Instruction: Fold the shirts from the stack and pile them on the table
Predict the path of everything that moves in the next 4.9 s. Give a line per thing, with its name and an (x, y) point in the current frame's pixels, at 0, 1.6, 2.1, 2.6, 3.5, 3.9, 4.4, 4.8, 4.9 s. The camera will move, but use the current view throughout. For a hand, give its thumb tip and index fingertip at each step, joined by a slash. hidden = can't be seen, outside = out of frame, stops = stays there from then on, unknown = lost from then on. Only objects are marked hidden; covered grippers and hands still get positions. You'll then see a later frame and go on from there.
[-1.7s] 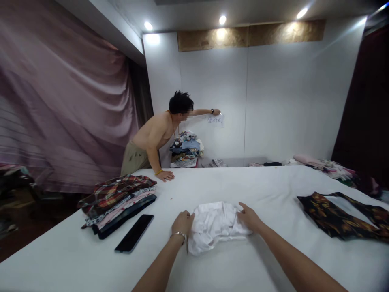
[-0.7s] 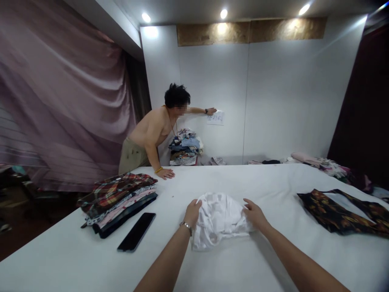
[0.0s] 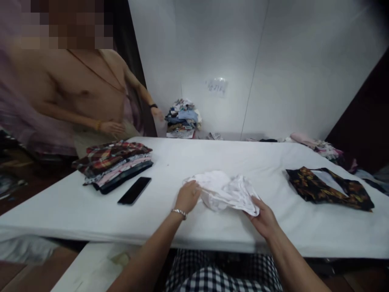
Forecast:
white checkered satin shirt: (222, 193) (245, 163) (258, 145) (207, 179) (219, 183) (216, 184) (224, 175) (231, 174) (227, 174)
left hand: (199, 191)/(201, 187) (208, 187)/(211, 177) (217, 151)/(220, 152) unknown
right hand: (249, 198)/(246, 189) (273, 155)/(283, 138) unknown

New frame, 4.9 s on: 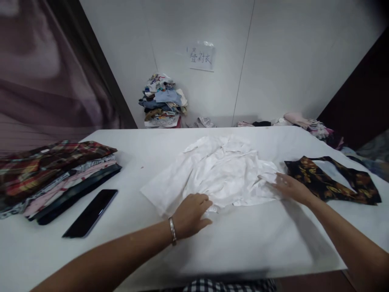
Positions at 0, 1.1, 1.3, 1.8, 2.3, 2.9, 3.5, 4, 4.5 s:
white checkered satin shirt: (218, 174) (215, 191) (215, 189) (211, 197) (208, 191) (210, 194) (217, 175) (211, 176) (208, 191)
left hand: (210, 220)/(215, 207) (184, 234)/(183, 223) (184, 228)/(186, 228) (161, 179)/(158, 179) (152, 136)/(149, 132) (157, 201)/(151, 195) (174, 146)/(173, 142) (180, 195)/(179, 190) (138, 218)/(147, 216)

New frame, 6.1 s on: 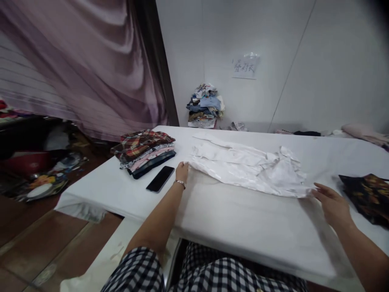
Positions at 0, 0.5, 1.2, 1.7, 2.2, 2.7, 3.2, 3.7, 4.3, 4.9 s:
white checkered satin shirt: hidden (249, 173) (245, 175) (246, 177) (245, 176) (232, 175) (239, 173) (235, 172) (235, 172) (239, 172)

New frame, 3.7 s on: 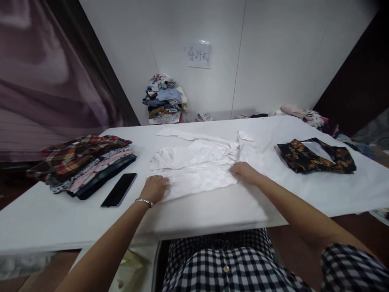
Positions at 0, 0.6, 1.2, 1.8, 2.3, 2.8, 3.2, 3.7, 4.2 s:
white checkered satin shirt: (201, 162) (201, 162) (205, 162) (207, 163) (210, 160) (209, 157) (211, 158) (207, 159) (203, 157)
left hand: (166, 185)/(169, 183) (170, 175)/(171, 169) (176, 192)/(175, 182) (177, 191)/(175, 182) (177, 181)/(176, 177) (180, 185)/(179, 184) (180, 180)/(179, 179) (183, 168)/(184, 170) (183, 186)/(183, 182)
right hand: (235, 172)/(230, 173) (231, 168)/(227, 162) (255, 150)/(253, 150) (251, 145)/(252, 145) (258, 138)/(260, 136) (268, 169)/(266, 162) (267, 163)/(265, 157) (240, 159)/(237, 162) (247, 165)/(242, 160)

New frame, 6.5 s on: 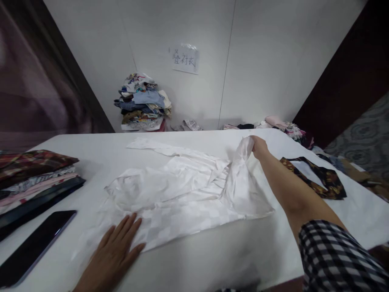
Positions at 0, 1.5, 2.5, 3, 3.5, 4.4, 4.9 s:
white checkered satin shirt: (185, 195) (186, 199) (187, 197) (185, 196) (183, 197) (194, 197) (195, 196)
left hand: (140, 246)/(142, 220) (133, 215)/(137, 209) (111, 243)/(113, 231) (116, 243)/(119, 234) (144, 243)/(146, 226) (120, 177)/(119, 180) unknown
right hand: (247, 134)/(245, 135) (244, 214)/(230, 202) (242, 215)/(233, 204) (245, 220)/(240, 201) (237, 226)/(233, 207) (210, 224)/(204, 207) (212, 226)/(204, 208)

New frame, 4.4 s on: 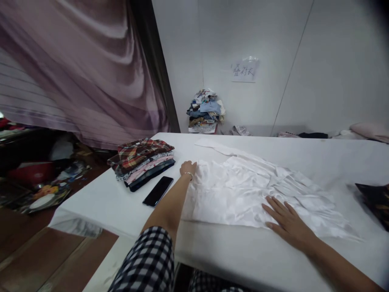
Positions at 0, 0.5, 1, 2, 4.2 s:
white checkered satin shirt: (252, 193) (252, 193) (245, 193) (234, 191) (250, 192)
right hand: (269, 224)/(261, 206) (270, 226)/(262, 206) (271, 227)/(263, 206) (286, 163)/(292, 167) (321, 206)/(319, 197)

